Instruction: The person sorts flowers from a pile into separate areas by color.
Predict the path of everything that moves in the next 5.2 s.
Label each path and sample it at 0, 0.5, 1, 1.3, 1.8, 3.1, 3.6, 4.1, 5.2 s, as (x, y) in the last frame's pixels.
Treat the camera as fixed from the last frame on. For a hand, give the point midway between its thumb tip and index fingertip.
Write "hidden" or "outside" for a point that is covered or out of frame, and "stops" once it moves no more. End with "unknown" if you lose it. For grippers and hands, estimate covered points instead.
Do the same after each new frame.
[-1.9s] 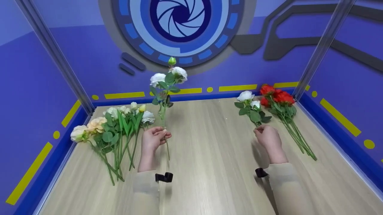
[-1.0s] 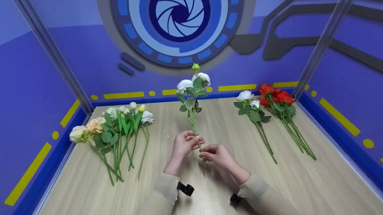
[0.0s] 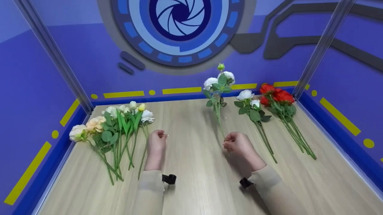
leafy white rose spray with bud: (218, 102) (244, 102) (249, 111) stops
long-stemmed white flower spray: (146, 131) (146, 131) (147, 131) (148, 131) (146, 126) (178, 114) (185, 114) (190, 116) (256, 103)
left hand: (168, 135) (148, 145) (149, 150) (151, 148) (151, 142) (182, 131) (199, 136) (205, 140) (140, 144)
right hand: (227, 145) (249, 142) (258, 147) (259, 147) (259, 146) (218, 146) (198, 160) (204, 161) (257, 138)

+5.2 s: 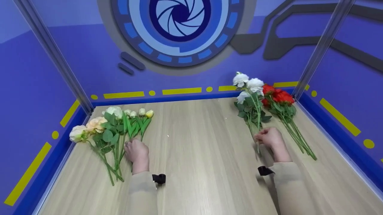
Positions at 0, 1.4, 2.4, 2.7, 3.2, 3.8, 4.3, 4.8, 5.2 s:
long-stemmed white flower spray: (256, 104) (259, 112) stops
white tulip: (142, 129) (147, 131) (159, 121) (175, 117) (197, 120) (202, 119) (223, 115) (228, 122) (229, 122)
yellow tulip: (136, 130) (136, 130) (136, 130) (136, 130) (136, 130) (136, 130) (136, 130) (143, 134) (143, 134)
left hand: (141, 144) (154, 146) (168, 138) (183, 137) (205, 141) (189, 137) (138, 141) (134, 149) (140, 152)
right hand: (257, 139) (266, 147) (240, 137) (221, 145) (203, 156) (211, 151) (227, 143) (232, 146) (232, 146)

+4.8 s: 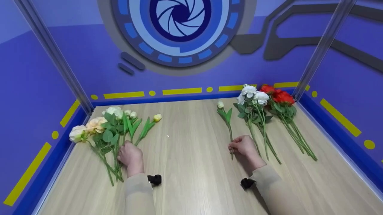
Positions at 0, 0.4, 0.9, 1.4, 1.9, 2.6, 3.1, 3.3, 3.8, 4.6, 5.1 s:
yellow tulip: (143, 134) (143, 134) (151, 135) (159, 124) (172, 119) (195, 121) (201, 121) (206, 120) (221, 118) (228, 124) (228, 124)
left hand: (134, 149) (140, 152) (150, 150) (160, 140) (176, 135) (200, 138) (203, 138) (192, 135) (149, 135) (136, 150) (141, 151)
right hand: (232, 147) (232, 147) (235, 148) (236, 148) (235, 147) (204, 155) (205, 156) (209, 152) (224, 147) (231, 148) (231, 148)

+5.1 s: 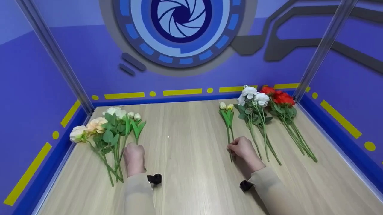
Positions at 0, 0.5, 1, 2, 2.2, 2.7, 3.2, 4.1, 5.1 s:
white tulip: (137, 135) (141, 135) (149, 132) (177, 120) (185, 119) (199, 121) (202, 119) (220, 117) (227, 123)
white tulip: (127, 133) (127, 133) (127, 133) (127, 133) (127, 133) (127, 133) (127, 133) (127, 133) (139, 135)
left hand: (141, 152) (146, 148) (152, 145) (181, 137) (189, 137) (204, 141) (200, 138) (132, 143) (145, 148)
right hand: (231, 149) (232, 151) (233, 151) (218, 150) (211, 152) (204, 158) (208, 154) (228, 146) (235, 150)

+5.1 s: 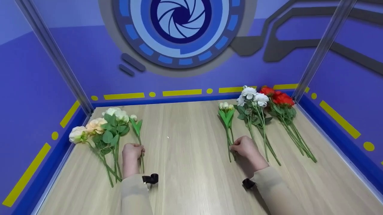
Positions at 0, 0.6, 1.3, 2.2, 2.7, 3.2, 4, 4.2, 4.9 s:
white tulip: (138, 136) (143, 131) (157, 122) (192, 119) (197, 120) (205, 115) (224, 119) (226, 121) (224, 128)
left hand: (145, 148) (149, 144) (163, 139) (200, 140) (206, 140) (186, 133) (122, 141) (121, 146) (130, 147)
right hand: (234, 150) (234, 151) (231, 149) (205, 155) (207, 154) (218, 146) (239, 145) (241, 147) (237, 154)

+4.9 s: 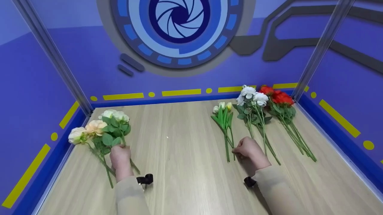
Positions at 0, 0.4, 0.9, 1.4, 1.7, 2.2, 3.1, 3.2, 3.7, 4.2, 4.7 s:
pale green-white rose: (122, 131) (126, 130) (127, 128) (131, 124) (140, 119) (158, 111) (185, 108) (187, 110) (190, 116) (198, 120) (197, 124)
left hand: (130, 148) (134, 146) (134, 145) (139, 142) (147, 139) (165, 136) (195, 136) (196, 137) (169, 137) (124, 143) (122, 146)
right hand: (237, 153) (236, 153) (236, 152) (236, 149) (233, 147) (225, 146) (196, 150) (196, 151) (200, 152) (205, 152) (206, 154)

